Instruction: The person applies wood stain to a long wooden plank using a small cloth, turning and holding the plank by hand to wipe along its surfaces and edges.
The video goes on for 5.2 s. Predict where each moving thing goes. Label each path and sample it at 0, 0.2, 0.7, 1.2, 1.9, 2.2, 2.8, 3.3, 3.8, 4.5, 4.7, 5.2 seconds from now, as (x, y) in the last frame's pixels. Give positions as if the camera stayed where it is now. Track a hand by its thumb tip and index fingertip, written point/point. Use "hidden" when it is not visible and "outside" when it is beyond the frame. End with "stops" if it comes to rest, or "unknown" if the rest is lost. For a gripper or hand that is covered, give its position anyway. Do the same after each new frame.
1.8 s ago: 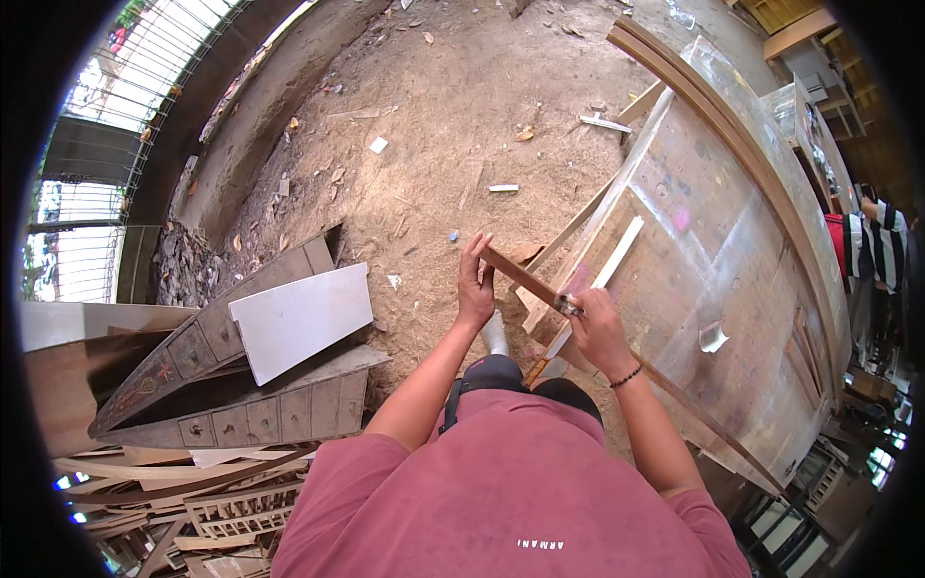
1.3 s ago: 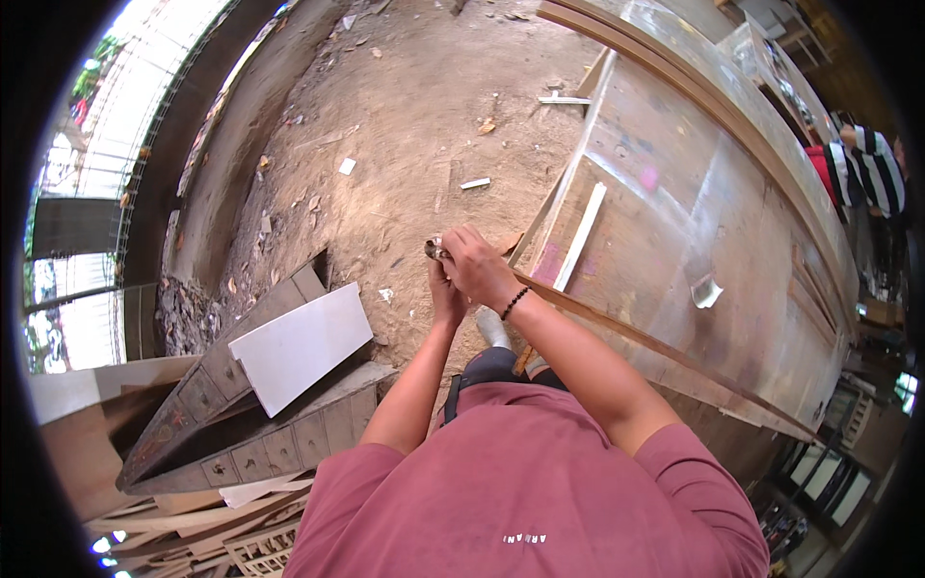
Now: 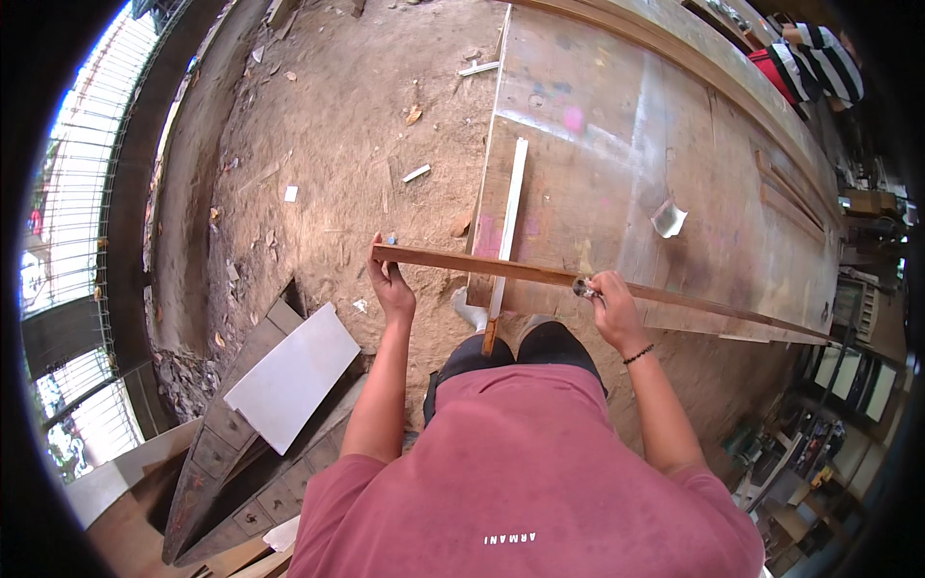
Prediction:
long brown wooden plank: (639, 290) (623, 289) (595, 281) (668, 296) (687, 305) (694, 307) (715, 310) (704, 309) (688, 309) (659, 306) (674, 307) (653, 302)
small stained cloth: (584, 288) (550, 283) (615, 288) (646, 290) (764, 327) (760, 323) (728, 309) (771, 323) (745, 307) (718, 298) (744, 318) (715, 309)
left hand: (391, 259)/(377, 237) (390, 258)/(377, 236) (384, 254)/(371, 234) (360, 255)/(344, 236) (376, 273)/(372, 270) (513, 283)/(531, 274) (544, 283)/(570, 275) (544, 286)/(573, 277) (548, 290)/(580, 278) (558, 288)/(584, 278) stops
right hand: (595, 295)/(595, 286) (560, 292)/(560, 283) (625, 293)/(625, 287) (647, 297)/(650, 290) (762, 330)/(766, 329) (760, 329)/(763, 323) (726, 317)/(731, 311) (771, 329)/(773, 324) (748, 313)/(749, 307) (721, 303)/(722, 298) (746, 321)/(747, 316) (717, 314)/(720, 307)

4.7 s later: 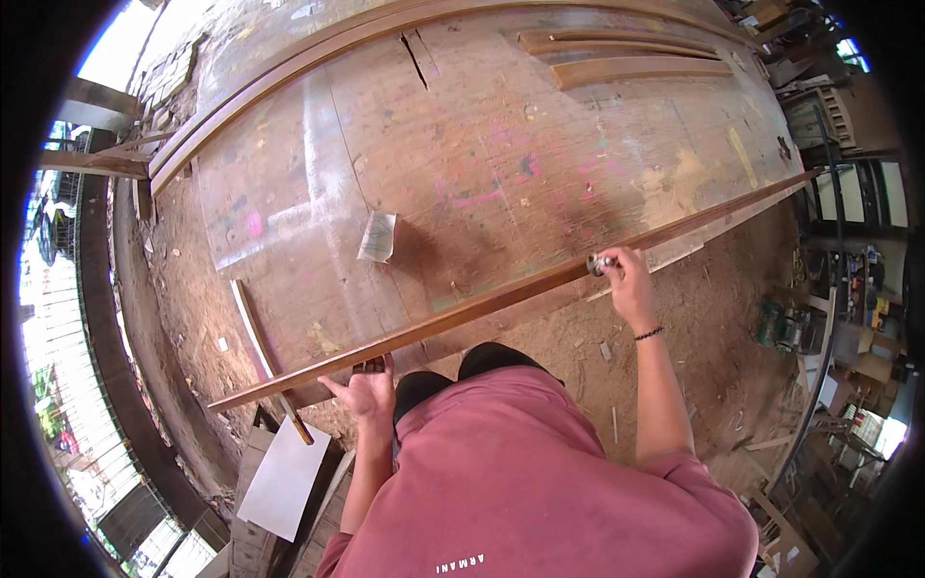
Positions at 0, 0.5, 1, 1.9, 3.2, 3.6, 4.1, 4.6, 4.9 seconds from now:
long brown wooden plank: (523, 288) (491, 299) (540, 279) (521, 286) (442, 321) (454, 311) (385, 334) (441, 304) (393, 325)
small stained cloth: (598, 264) (517, 293) (460, 302) (571, 266) (434, 315) (452, 324) (351, 365) (285, 387) (300, 361)
left hand: (315, 377)/(357, 343) (314, 371)/(359, 342) (318, 376)/(356, 338) (319, 371)/(359, 340) (328, 377)/(368, 337) (310, 381)/(355, 349) (273, 403)/(305, 370) (252, 412)/(274, 380) (254, 406)/(277, 378)
right hand: (605, 266)/(603, 258) (527, 297)/(522, 288) (464, 302)/(461, 293) (583, 272)/(576, 260) (447, 314)/(437, 305) (468, 328)/(460, 320) (365, 366)/(356, 363) (295, 385)/(286, 383) (310, 363)/(296, 358)

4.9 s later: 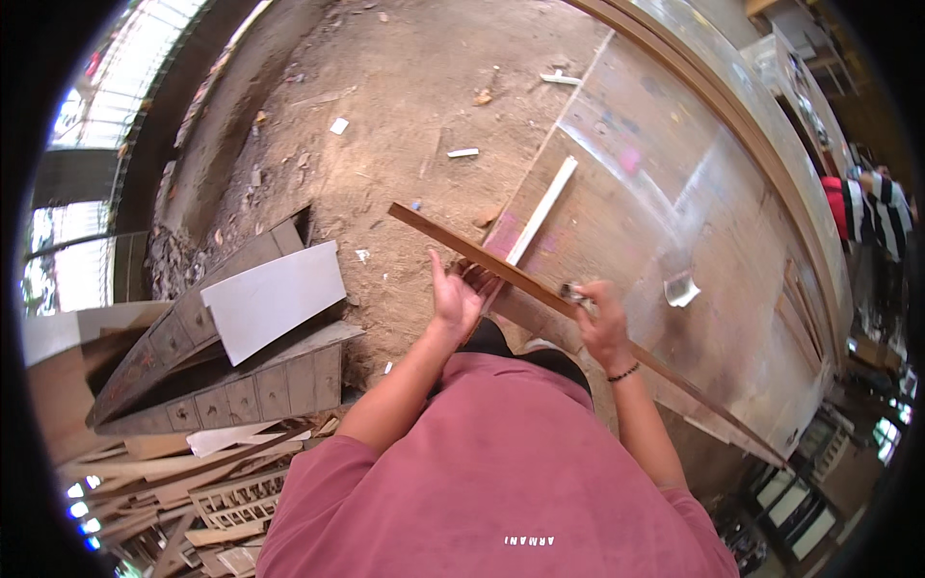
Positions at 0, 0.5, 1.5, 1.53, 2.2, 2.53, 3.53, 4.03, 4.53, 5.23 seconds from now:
long brown wooden plank: (556, 302) (593, 325) (564, 307) (565, 307) (583, 319) (585, 320) (634, 349) (602, 327) (593, 322) (614, 337)
small stained cloth: (575, 295) (609, 340) (587, 321) (589, 322) (603, 336) (602, 335) (547, 305) (498, 277) (466, 238) (643, 355)
left hand: (428, 251)/(478, 255) (426, 248)/(472, 252) (428, 251)/(470, 256) (427, 251)/(469, 257) (427, 257)/(471, 254) (425, 257)/(467, 254) (421, 260)/(471, 257) (421, 265)/(476, 259) (423, 261)/(480, 254) (492, 288)/(515, 288)
right hand: (578, 305)/(582, 293) (613, 358)/(611, 350) (596, 332)/(599, 322) (597, 333)/(599, 323) (608, 348)/(618, 345) (609, 346)/(616, 345) (558, 325)/(558, 318) (511, 295)/(510, 292) (479, 255)/(479, 246) (642, 365)/(652, 359)

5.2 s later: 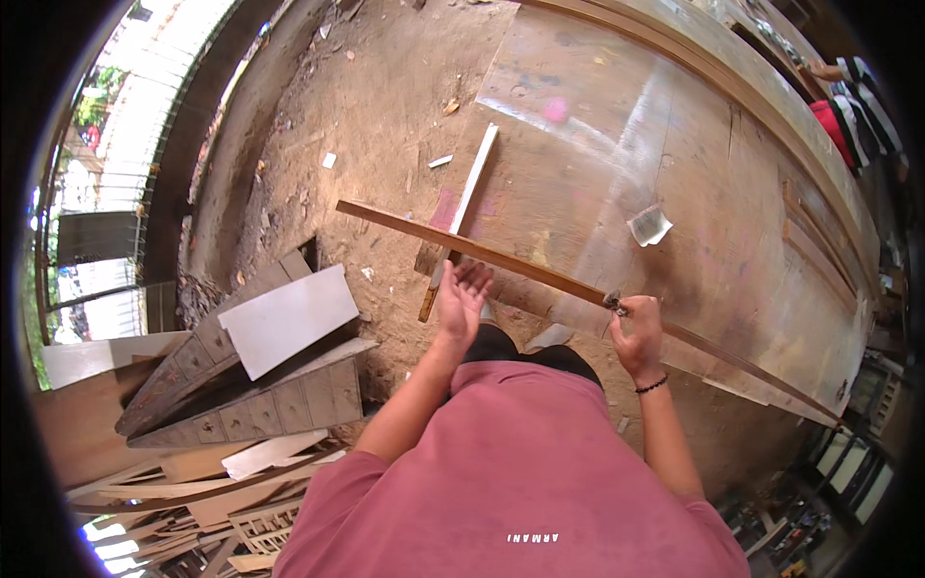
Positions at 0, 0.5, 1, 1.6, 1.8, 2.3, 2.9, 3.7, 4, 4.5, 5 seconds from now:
long brown wooden plank: (585, 293) (623, 307) (617, 300) (554, 278) (614, 302) (553, 279) (474, 239) (530, 271) (593, 297) (768, 363) (768, 363)
small stained cloth: (614, 303) (660, 327) (651, 323) (576, 296) (537, 279) (449, 244) (355, 213) (366, 213) (334, 244) (567, 363) (632, 472)
left hand: (443, 262)/(472, 261) (518, 265)/(509, 266) (492, 256)/(510, 255) (471, 265)/(504, 260) (444, 258)/(476, 252) (372, 242)/(405, 227) (375, 244)/(415, 220) (376, 245)/(408, 229) (372, 255)/(392, 243) (407, 246)/(421, 253) (583, 348)/(575, 361)
right hand: (618, 316)/(625, 305) (660, 339)/(670, 332) (654, 335)/(661, 327) (588, 307)/(586, 300) (551, 290)/(546, 282) (462, 254)/(458, 245) (365, 218)/(360, 211) (378, 226)/(367, 216) (349, 252)/(341, 241) (561, 374)/(569, 366) (626, 476)/(632, 472)

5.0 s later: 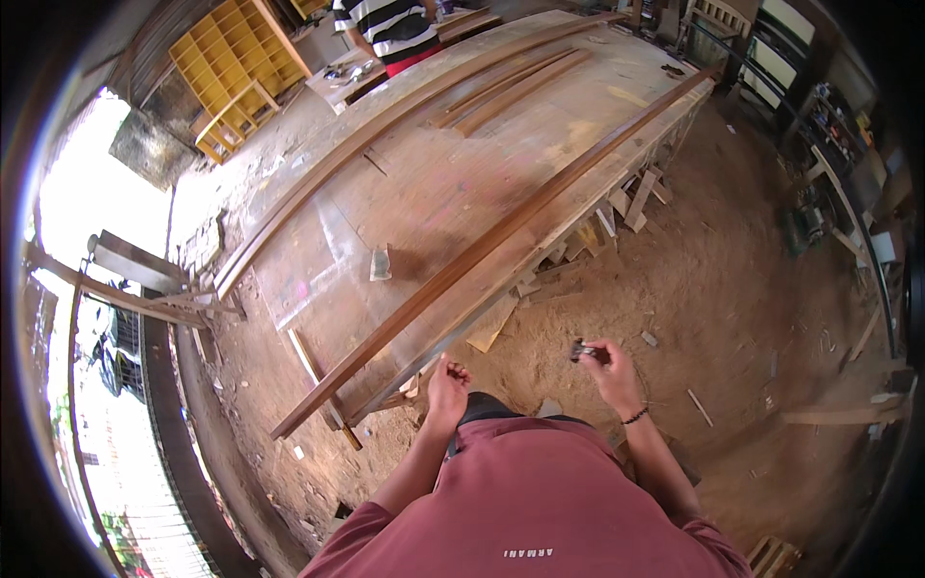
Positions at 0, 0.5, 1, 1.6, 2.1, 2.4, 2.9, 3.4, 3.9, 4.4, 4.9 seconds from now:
long brown wooden plank: (513, 220) (513, 220) (513, 220) (513, 220) (513, 220) (598, 156) (599, 154) (600, 160) (634, 145) (631, 157) (628, 164)
small stained cloth: (581, 351) (643, 368) (662, 302) (701, 239) (630, 132) (613, 141) (627, 129) (612, 140) (685, 126) (678, 121) (683, 100)
left hand: (439, 355)/(448, 366) (540, 318)/(544, 327) (597, 279)/(595, 283) (607, 203)/(607, 204) (581, 182)/(577, 181) (589, 187)/(581, 181) (599, 195)/(583, 183) (603, 186)/(589, 180) (616, 163)/(606, 162) (601, 164)/(597, 168) (597, 171)/(593, 174)
right hand: (582, 359)/(585, 350) (646, 374)/(651, 369) (664, 309)/(668, 304) (706, 239)/(704, 237) (637, 133)/(635, 131) (617, 140)/(614, 138) (628, 131)/(624, 128) (621, 141)/(615, 137) (687, 125)/(685, 125) (680, 118)/(676, 120) (686, 102)/(685, 100)

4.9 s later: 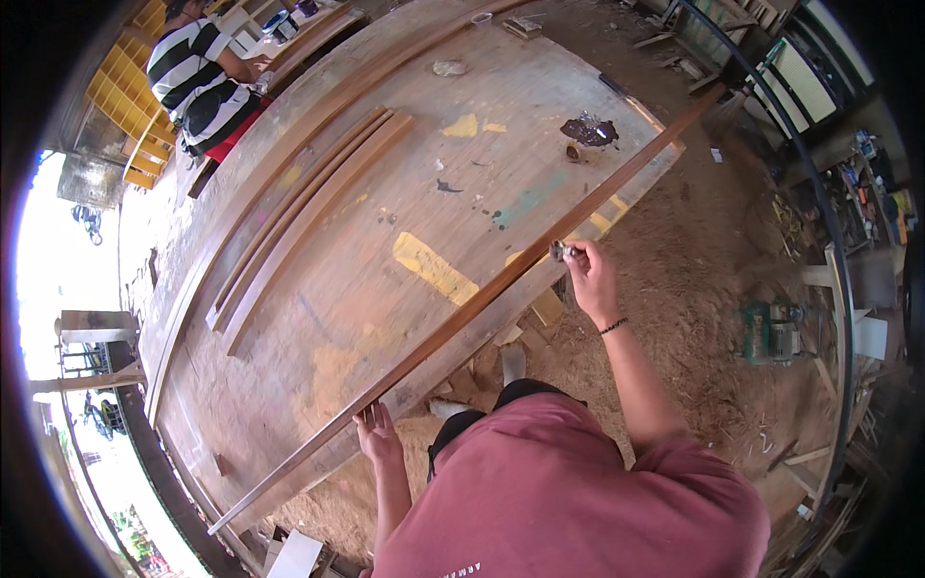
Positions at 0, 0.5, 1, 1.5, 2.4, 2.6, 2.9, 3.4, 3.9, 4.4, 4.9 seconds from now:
long brown wooden plank: (465, 314) (430, 352) (441, 342) (425, 351) (402, 370) (402, 370) (402, 371) (393, 379) stops
small stained cloth: (561, 251) (438, 337) (484, 298) (523, 261) (506, 282) (469, 343) (546, 258) (520, 266) (521, 256) (434, 348) (442, 343)
left hand: (350, 418)/(359, 404) (351, 422)/(361, 405) (354, 420)/(366, 403) (373, 417)/(374, 395) (379, 413)/(383, 391) stops
right hand: (566, 258)/(567, 248) (459, 329)/(445, 328) (501, 293)/(488, 290) (530, 264)/(523, 254) (512, 281)/(504, 277) (481, 327)/(473, 324) (552, 257)/(543, 252) (527, 265)/(519, 266) (526, 262)/(518, 256) (446, 345)/(437, 340) (451, 348)/(448, 338)

